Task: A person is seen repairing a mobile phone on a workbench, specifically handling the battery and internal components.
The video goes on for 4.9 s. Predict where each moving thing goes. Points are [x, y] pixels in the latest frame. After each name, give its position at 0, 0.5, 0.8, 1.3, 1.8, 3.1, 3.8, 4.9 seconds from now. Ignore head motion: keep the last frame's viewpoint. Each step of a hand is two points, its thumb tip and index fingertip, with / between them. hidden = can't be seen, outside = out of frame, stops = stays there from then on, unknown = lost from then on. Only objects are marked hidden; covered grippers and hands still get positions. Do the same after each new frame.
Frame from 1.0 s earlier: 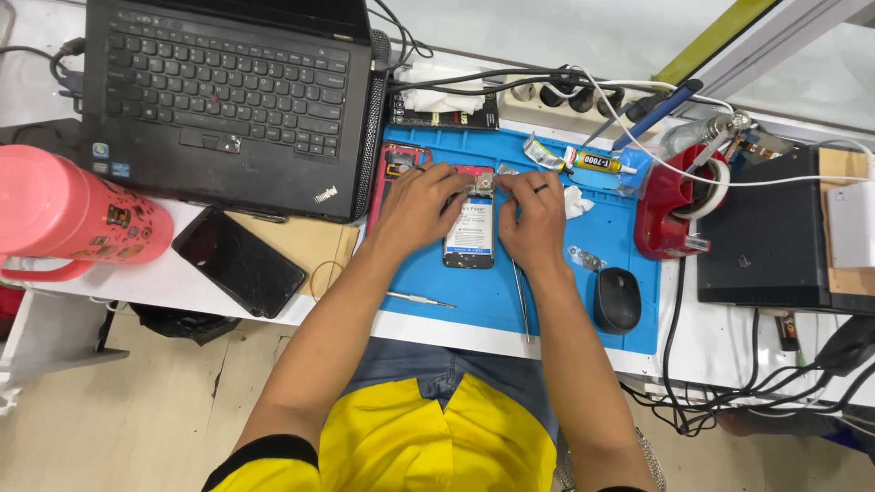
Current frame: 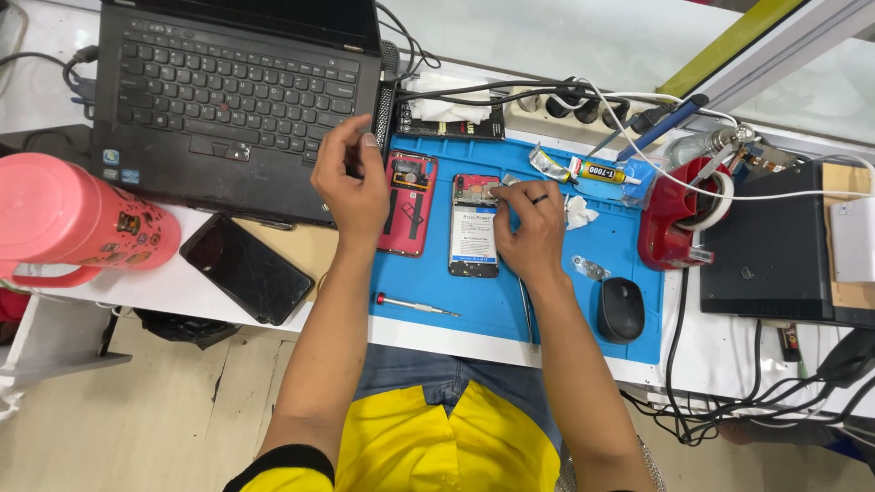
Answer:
left hand: [363, 135]/[368, 119] [459, 200]/[467, 195] [456, 213]/[463, 208] stops

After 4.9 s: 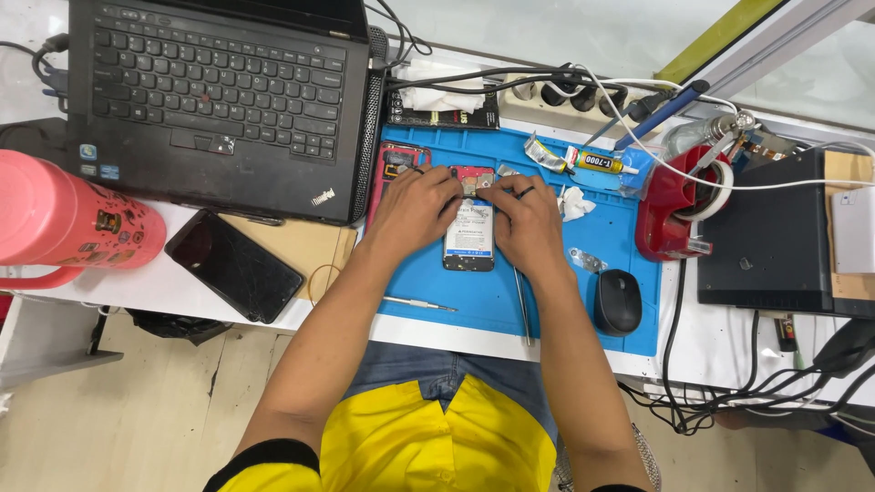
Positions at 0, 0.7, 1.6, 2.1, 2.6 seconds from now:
right hand: [511, 206]/[480, 194] [506, 205]/[480, 198] [500, 207]/[476, 199] [513, 200]/[487, 180] [491, 197]/[480, 188]

